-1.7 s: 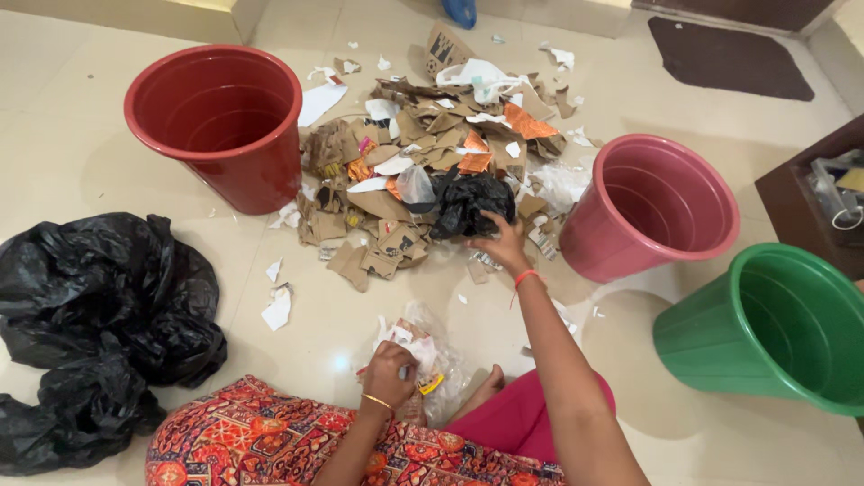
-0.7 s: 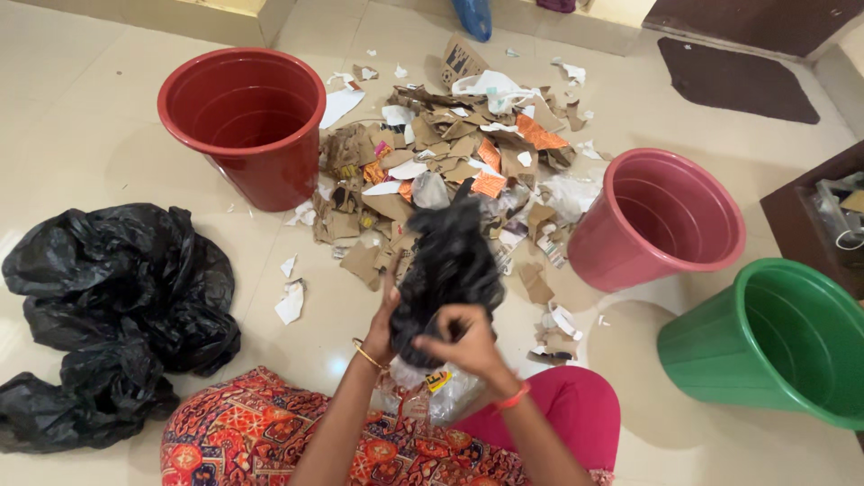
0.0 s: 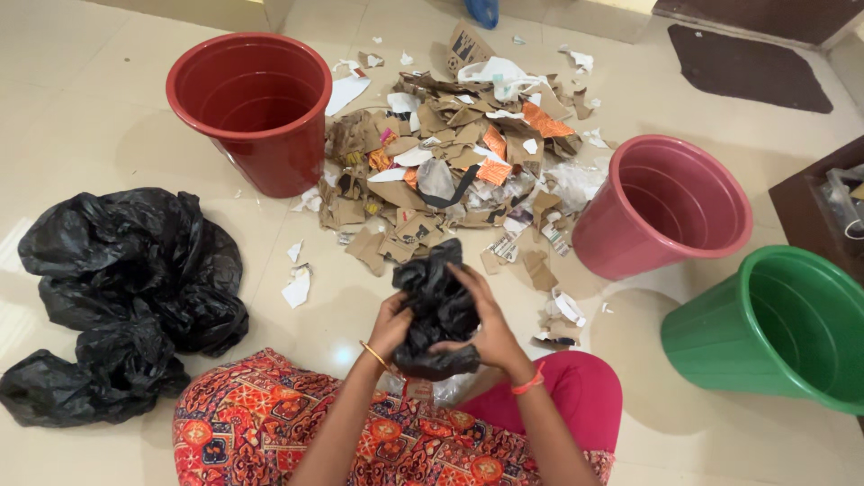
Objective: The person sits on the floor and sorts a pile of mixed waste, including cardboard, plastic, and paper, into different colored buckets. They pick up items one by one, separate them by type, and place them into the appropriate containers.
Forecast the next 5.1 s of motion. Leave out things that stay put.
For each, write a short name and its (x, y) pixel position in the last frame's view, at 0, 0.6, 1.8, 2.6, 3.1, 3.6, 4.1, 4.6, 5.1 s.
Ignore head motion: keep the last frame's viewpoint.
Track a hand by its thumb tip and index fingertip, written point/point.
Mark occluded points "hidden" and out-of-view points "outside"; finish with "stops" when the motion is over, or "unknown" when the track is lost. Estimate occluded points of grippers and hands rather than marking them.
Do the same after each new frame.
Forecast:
small black plastic bag: (436, 308) (431, 339) (434, 340) (432, 339) (430, 336) (438, 340) (434, 338) (444, 332) (442, 332)
brown cardboard scrap: hidden (431, 234) (431, 234) (428, 252) (442, 225) (552, 214) (593, 324) (594, 310) (594, 310)
left hand: (413, 309)/(419, 294) (425, 392)/(430, 314) (422, 392)/(415, 323) (411, 315)/(407, 299) (411, 311)/(406, 295) (426, 316)/(421, 302) (432, 340)/(433, 311) (431, 362)/(433, 315) (419, 366)/(429, 320)
right hand: (436, 348)/(454, 273) (439, 382)/(436, 313) (444, 275)/(440, 260) (425, 274)/(425, 254) (448, 227)/(449, 226) (561, 223)/(565, 218) (600, 330)/(612, 332) (468, 215)/(481, 196) (427, 196)/(450, 183)

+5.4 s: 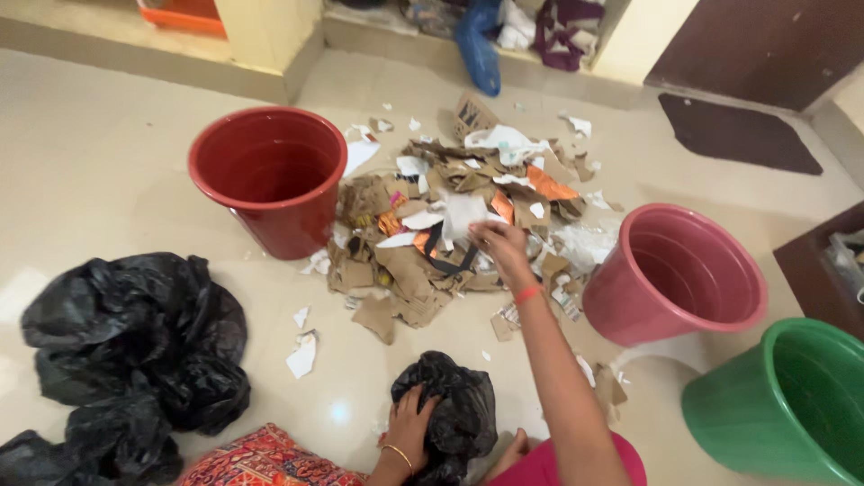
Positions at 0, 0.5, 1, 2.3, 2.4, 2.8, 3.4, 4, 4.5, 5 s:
small black plastic bag: (447, 412) (436, 384) (436, 391) (451, 405) (447, 407) (443, 402) (447, 411) (443, 420) stops
translucent plastic bag: (463, 216) (436, 410) (432, 424) (438, 431) (435, 433) (430, 432) (448, 433) stops
orange and white bag piece with black handle: (467, 246) (467, 246) (467, 246) (505, 215) (510, 207) (528, 172) (692, 398) (609, 405) stops
pointed cardboard scrap: hidden hidden hidden hidden hidden hidden hidden hidden (452, 281) (468, 260)
left hand: (427, 444)/(437, 394) (426, 432)/(426, 369) (423, 420)/(433, 400) (430, 400)/(437, 386) (429, 401)/(436, 388) (424, 401)/(431, 383) (434, 439)/(449, 401) (433, 427)/(446, 382) (396, 409)/(409, 382) (402, 406)/(407, 390)
right hand: (479, 229)/(477, 228) (449, 405)/(448, 389) (430, 453)/(426, 402) (498, 238)/(501, 223) (506, 229)/(514, 212) (554, 200)/(551, 159) (712, 318)/(703, 315) (598, 339)/(594, 339) (455, 298)/(446, 280) (462, 288)/(463, 273)

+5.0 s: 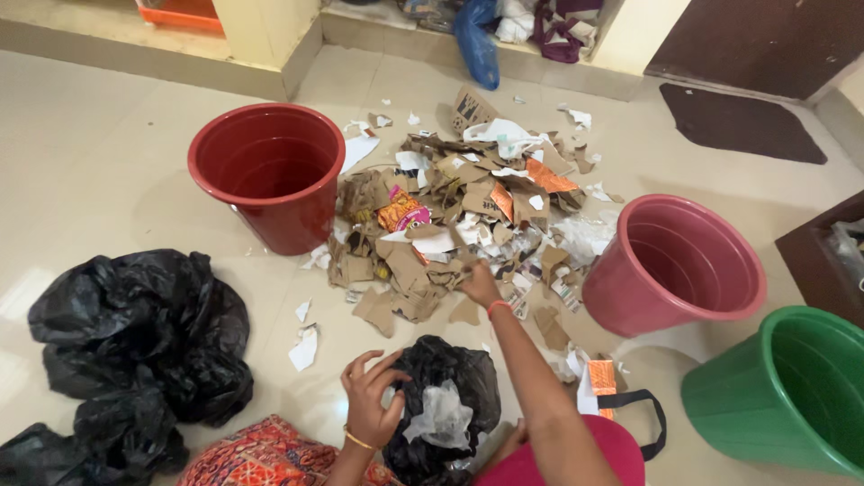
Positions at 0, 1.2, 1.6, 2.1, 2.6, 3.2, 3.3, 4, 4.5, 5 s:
pointed cardboard scrap: (463, 252) (462, 389) (462, 389) (453, 400) (459, 391) (476, 383) (513, 372) hidden hidden hidden
small cardboard scrap: (464, 312) (464, 312) (464, 312) (472, 324) (552, 351) hidden hidden hidden hidden hidden
left hand: (401, 400)/(406, 384) (442, 413)/(437, 408) (436, 408)/(425, 409) (416, 389)/(402, 393) (444, 405)/(426, 390) (460, 375)/(463, 374) (455, 370)/(463, 369) (437, 361)/(439, 362) (351, 360)/(354, 359) (342, 362)/(345, 362)
right hand: (459, 281)/(460, 266) (494, 369)/(490, 365) (470, 339)/(460, 314) (465, 334)/(464, 323) (535, 338)/(537, 341) (495, 386)/(481, 366) (529, 378)/(521, 352) (571, 344)/(590, 322) (414, 319)/(410, 304) (426, 291)/(423, 283)

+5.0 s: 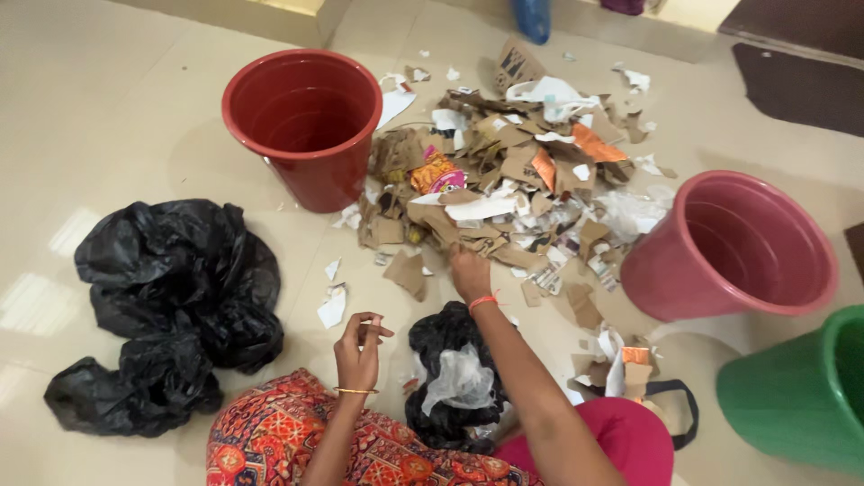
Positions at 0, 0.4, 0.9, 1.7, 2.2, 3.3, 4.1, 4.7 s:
torn cardboard piece: (452, 243) (604, 294) (697, 427) (697, 427) (697, 427) hidden hidden hidden
squarish cardboard piece: (406, 274) (406, 274) (406, 274) (409, 269) (512, 298) hidden hidden hidden
long cardboard piece: (435, 224) (435, 224) (435, 224) (435, 224) (435, 224) (438, 233) (575, 310) (657, 361)
left hand: (377, 318)/(379, 318) (415, 324)/(415, 324) (495, 346)/(488, 336) (429, 301)/(409, 278) (507, 298)/(499, 300) (437, 252)/(431, 247) (555, 331)/(541, 312) (590, 346)/(591, 341)
right hand: (461, 257)/(459, 248) (595, 294)/(612, 275) (691, 381)/(717, 362) (546, 331)/(558, 315) (550, 325)/(552, 314) (664, 361)/(678, 360) (566, 325)/(568, 326) (625, 336)/(620, 329)

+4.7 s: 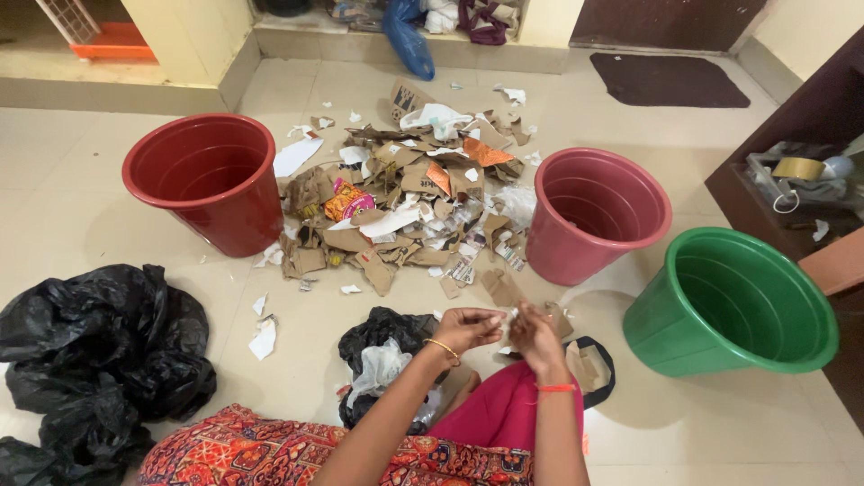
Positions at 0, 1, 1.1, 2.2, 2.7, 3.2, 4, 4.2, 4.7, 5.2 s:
cardboard piece with red mark: (377, 271) (377, 263) (379, 264) (572, 323) hidden hidden hidden hidden hidden hidden
tapered cardboard piece: (346, 239) (346, 239) (346, 239) (346, 239) (347, 235) (348, 234) (337, 202) (412, 244) (576, 287) (567, 348)
left hand: (492, 320)/(496, 317) (383, 280)/(376, 275) (381, 276)/(373, 273) (491, 320)/(489, 302) (357, 254)/(356, 240) (359, 240)/(354, 236) (357, 246)/(323, 216) (413, 282)/(396, 251) (442, 314)/(448, 299) (381, 295)/(386, 282)
right hand: (525, 306)/(520, 301) (552, 320)/(579, 303) (552, 318)/(577, 303) (584, 340)/(592, 339) (548, 322)/(569, 319) (549, 314)/(560, 314) (536, 300)/(545, 299) (462, 308)/(500, 275) (560, 315)/(587, 300) (530, 303)/(551, 299)

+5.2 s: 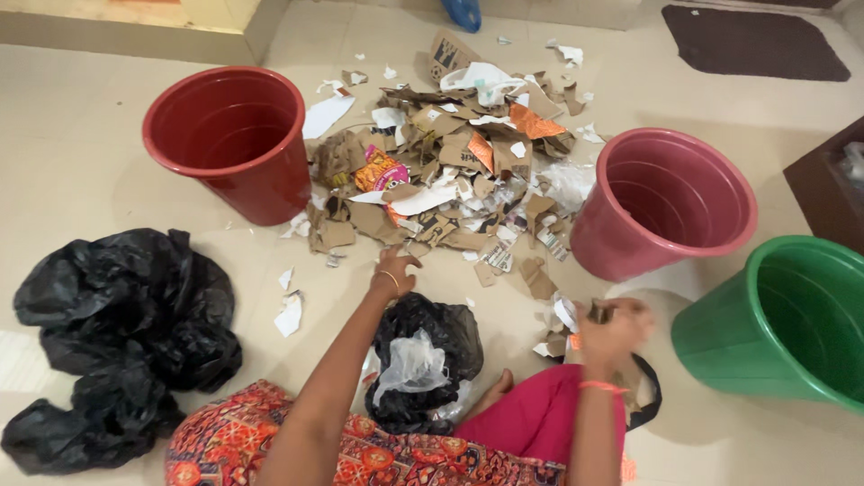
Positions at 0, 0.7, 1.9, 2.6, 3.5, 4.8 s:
cardboard piece with black print: (374, 223) (385, 208) (599, 350) stops
orange and white paper scrap: (383, 205) hidden (388, 238) (389, 235) (513, 236) (603, 344)
left hand: (412, 279)/(418, 265) (389, 216)/(388, 202) (429, 263)/(424, 261) (391, 258)/(396, 253) (491, 278)/(491, 259) (460, 314)/(463, 303)
right hand: (577, 307)/(602, 306) (539, 306)/(550, 309) (622, 335)/(641, 343) (534, 328)/(540, 325) (526, 311)/(533, 300) (525, 305)/(545, 287)

